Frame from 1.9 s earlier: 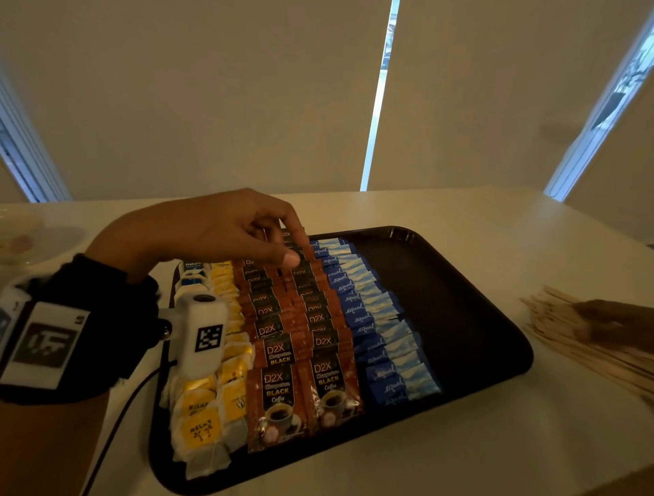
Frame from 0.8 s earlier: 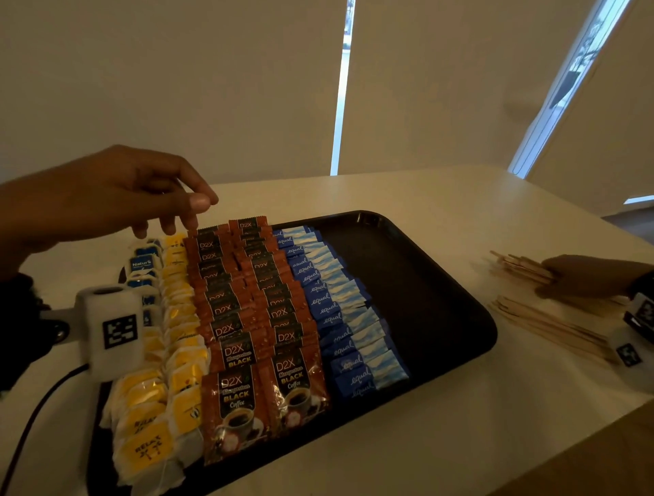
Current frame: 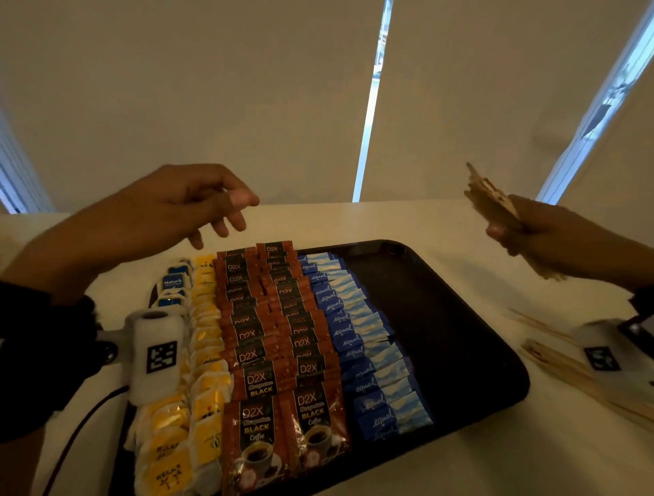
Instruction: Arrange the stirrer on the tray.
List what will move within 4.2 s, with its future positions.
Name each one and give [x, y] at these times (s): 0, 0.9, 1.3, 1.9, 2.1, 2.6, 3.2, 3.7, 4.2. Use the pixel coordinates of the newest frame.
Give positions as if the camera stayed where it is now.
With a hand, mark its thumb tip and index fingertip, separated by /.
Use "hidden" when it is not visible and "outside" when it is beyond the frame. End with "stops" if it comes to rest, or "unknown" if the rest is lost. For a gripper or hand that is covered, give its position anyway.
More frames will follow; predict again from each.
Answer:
thick bundle of wooden stirrers: [514, 222] [281, 187] [301, 204] [317, 155] [315, 163] [299, 174] [282, 200] [269, 199] [245, 205]
left hand: [251, 190]/[263, 202] [198, 95]/[243, 105] [230, 127]/[267, 123] [314, 252]/[307, 223] [310, 246]/[302, 211] [291, 234]/[282, 241] [254, 230]/[254, 226] [254, 220]/[237, 209] [233, 232]/[218, 222]
right hand: [484, 229]/[490, 234] [229, 182]/[251, 204] [208, 191]/[232, 206] [285, 93]/[308, 148] [296, 98]/[313, 150] [283, 111]/[296, 161] [300, 118]/[272, 168] [287, 150]/[293, 188] [249, 235]/[266, 222]

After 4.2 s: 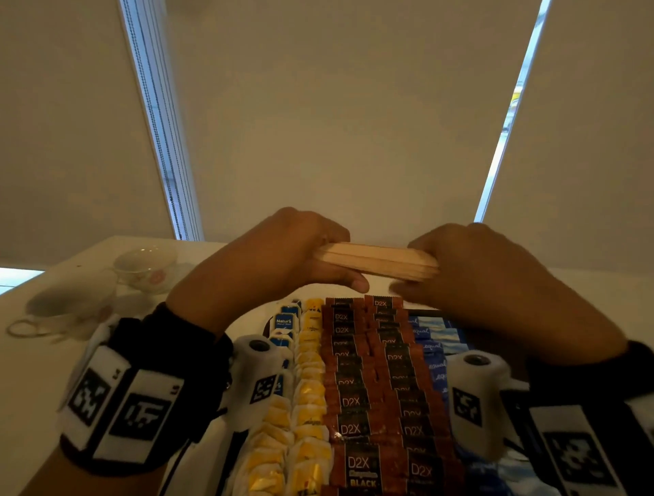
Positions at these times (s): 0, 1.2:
thick bundle of wooden stirrers: [380, 261] [369, 236]
left hand: [371, 290]/[351, 275] [349, 179]/[351, 222]
right hand: [378, 292]/[396, 280] [375, 246]/[389, 261]

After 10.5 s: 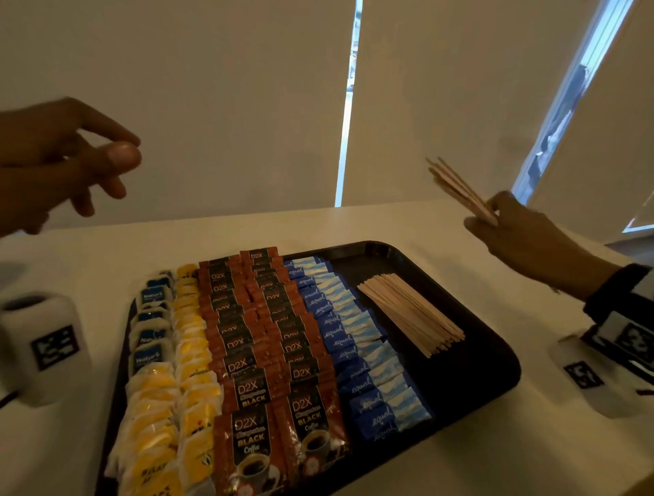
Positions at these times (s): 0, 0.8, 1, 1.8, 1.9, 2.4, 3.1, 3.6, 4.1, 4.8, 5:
thin bundle of wooden stirrers: [485, 213] [244, 168] [233, 190] [261, 217] [265, 209] [258, 181] [241, 182] [204, 175] [212, 181] [190, 196] [177, 209]
left hand: [114, 179]/[115, 153] [183, 102]/[234, 92] [212, 123]/[247, 108] [233, 212]/[227, 231] [240, 210]/[221, 238] [215, 183]/[195, 231] [223, 174]/[232, 178] [141, 85]/[178, 147] [175, 123]/[198, 187] [160, 144]/[147, 221] [157, 149]/[130, 209]
right hand: [467, 215]/[482, 221] [222, 160]/[256, 187] [204, 176]/[235, 199] [199, 223]/[196, 203] [197, 218]/[198, 202] [257, 91]/[253, 181] [266, 115]/[241, 166] [245, 138]/[245, 195] [246, 134]/[246, 193] [157, 194]/[237, 224] [154, 185]/[213, 247]

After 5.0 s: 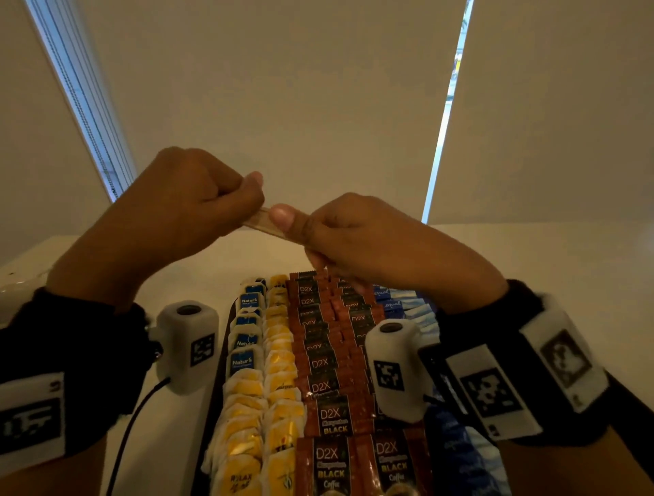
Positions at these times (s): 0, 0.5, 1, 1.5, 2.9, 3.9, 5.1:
thin bundle of wooden stirrers: [286, 229] [507, 244] [531, 346] [529, 337] [533, 352] [530, 354] [538, 359]
left hand: [274, 172]/[247, 226] [290, 157]/[308, 185] [250, 155]/[272, 169] [240, 147]/[259, 165] [246, 143]/[261, 160] [235, 148]/[258, 167] [199, 101]/[221, 116]
right hand: [271, 207]/[314, 267] [480, 239]/[491, 278] [512, 335]/[505, 340] [510, 339]/[529, 316] [482, 371]/[533, 321] [458, 325]/[494, 308] [478, 324]/[488, 304]

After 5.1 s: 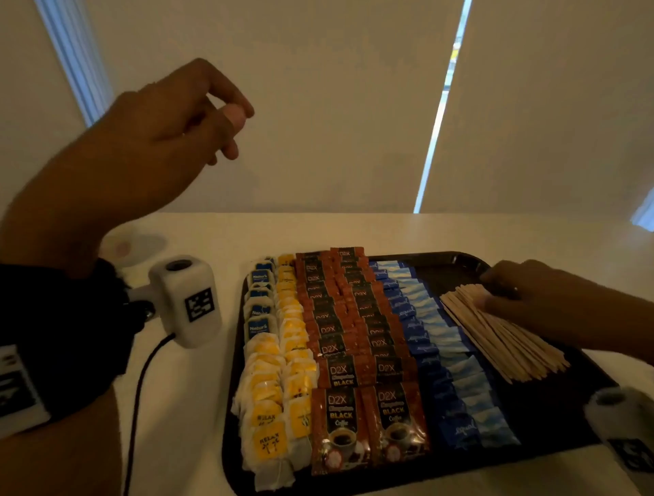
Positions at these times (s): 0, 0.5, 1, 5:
black tray with sachets: [393, 346] [393, 346] hidden [366, 296]

